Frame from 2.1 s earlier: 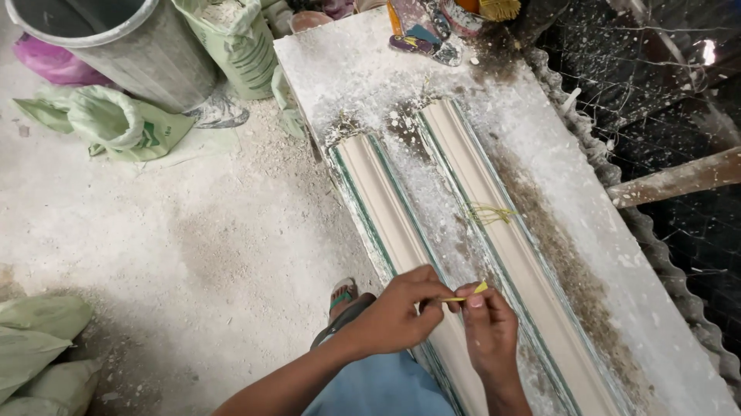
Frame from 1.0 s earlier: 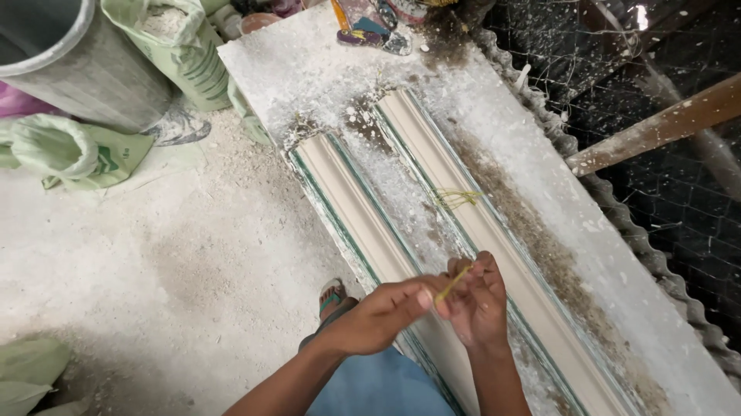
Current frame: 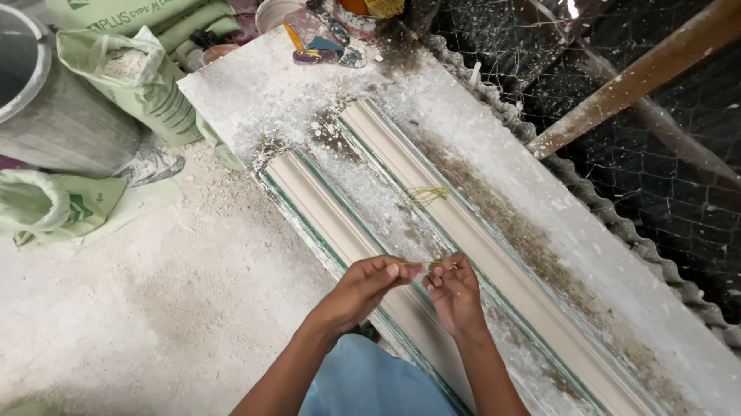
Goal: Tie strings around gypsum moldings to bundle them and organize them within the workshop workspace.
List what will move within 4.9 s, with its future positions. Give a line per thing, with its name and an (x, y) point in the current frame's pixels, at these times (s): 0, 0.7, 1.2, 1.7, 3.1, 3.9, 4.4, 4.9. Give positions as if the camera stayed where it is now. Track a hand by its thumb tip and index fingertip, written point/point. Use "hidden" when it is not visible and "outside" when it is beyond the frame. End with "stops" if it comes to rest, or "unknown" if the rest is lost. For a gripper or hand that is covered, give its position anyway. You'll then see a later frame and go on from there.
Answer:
yellow string: (421, 263) (391, 260) (414, 184) hidden hidden hidden hidden hidden
bunch of yellow string loops: (426, 194) (426, 194) (426, 194) (421, 187) (559, 268) outside outside outside
left hand: (397, 267)/(408, 272) (375, 246)/(372, 237) (403, 187)/(397, 180) (410, 191)/(402, 190) (570, 251)/(583, 231) (629, 337)/(637, 313) unknown
right hand: (445, 267)/(452, 265) (407, 274)/(414, 276) (426, 196)/(429, 195) (431, 187)/(434, 185) (553, 279)/(544, 279) outside outside outside

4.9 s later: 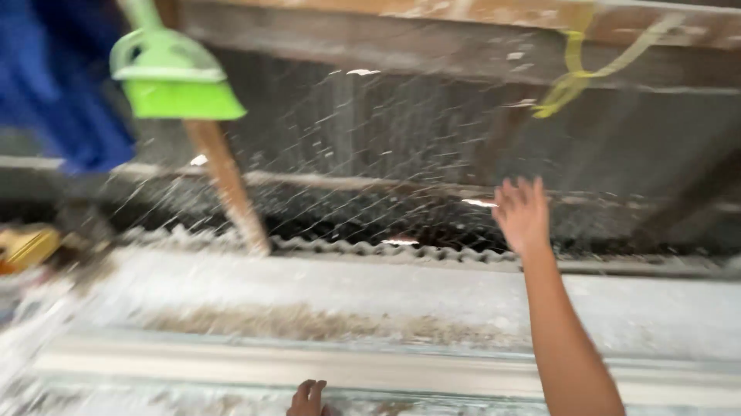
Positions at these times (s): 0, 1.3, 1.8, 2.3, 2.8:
left hand: (322, 409)/(325, 385) outside unknown
right hand: (540, 182)/(522, 184) outside outside outside outside

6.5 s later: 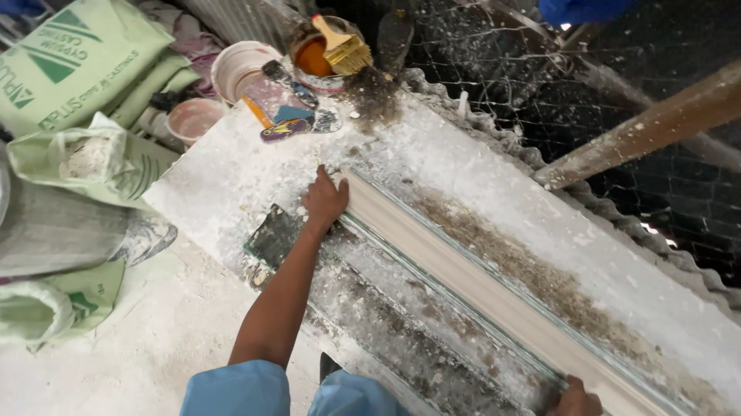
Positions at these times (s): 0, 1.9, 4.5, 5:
long green-edged cornice mold: (509, 306) (667, 396) outside outside
left hand: (344, 183)/(320, 170) (572, 329)/(591, 320) unknown
right hand: (571, 374)/(586, 388) outside outside outside

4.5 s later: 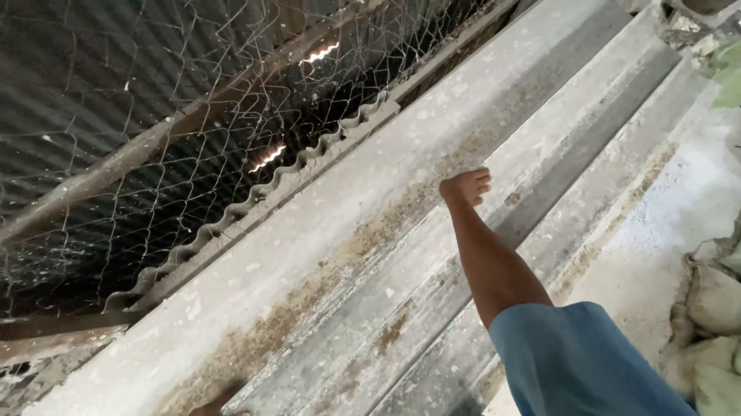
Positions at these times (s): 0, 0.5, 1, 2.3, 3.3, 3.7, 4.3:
long green-edged cornice mold: (538, 254) (538, 254) (538, 254) outside outside outside outside
long green-edged cornice mold: (475, 220) (402, 294) (329, 362) (293, 374) stops
right hand: (451, 185)/(484, 172) (493, 176)/(509, 174) (382, 271)/(387, 259) outside outside outside outside

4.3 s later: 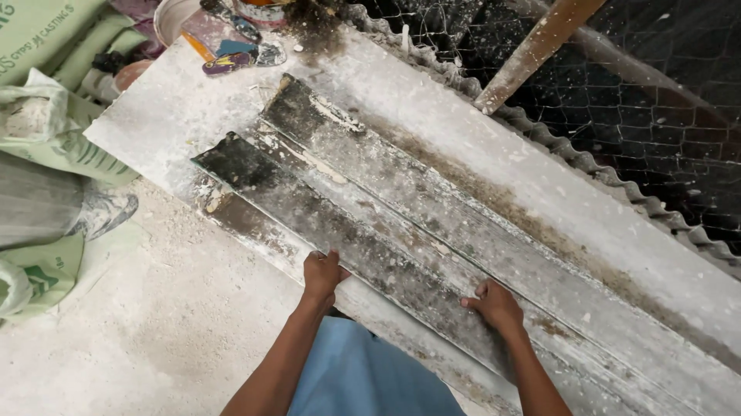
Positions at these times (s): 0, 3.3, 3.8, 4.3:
long green-edged cornice mold: (417, 295) (599, 372) (561, 305) (536, 292)
right hand: (465, 303)/(479, 297) outside (645, 387)/(647, 387) (646, 391)/(641, 396)

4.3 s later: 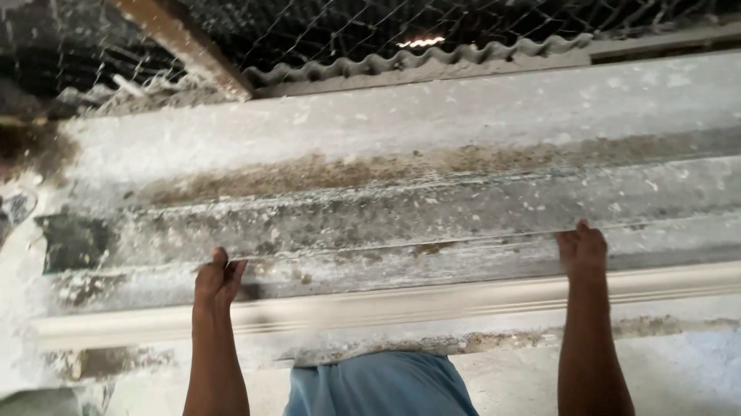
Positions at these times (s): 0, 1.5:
long green-edged cornice mold: (428, 214) (396, 212)
left hand: (217, 250)/(226, 255) (194, 317)/(202, 324)
right hand: (584, 223)/(582, 231) (636, 305)/(654, 290)

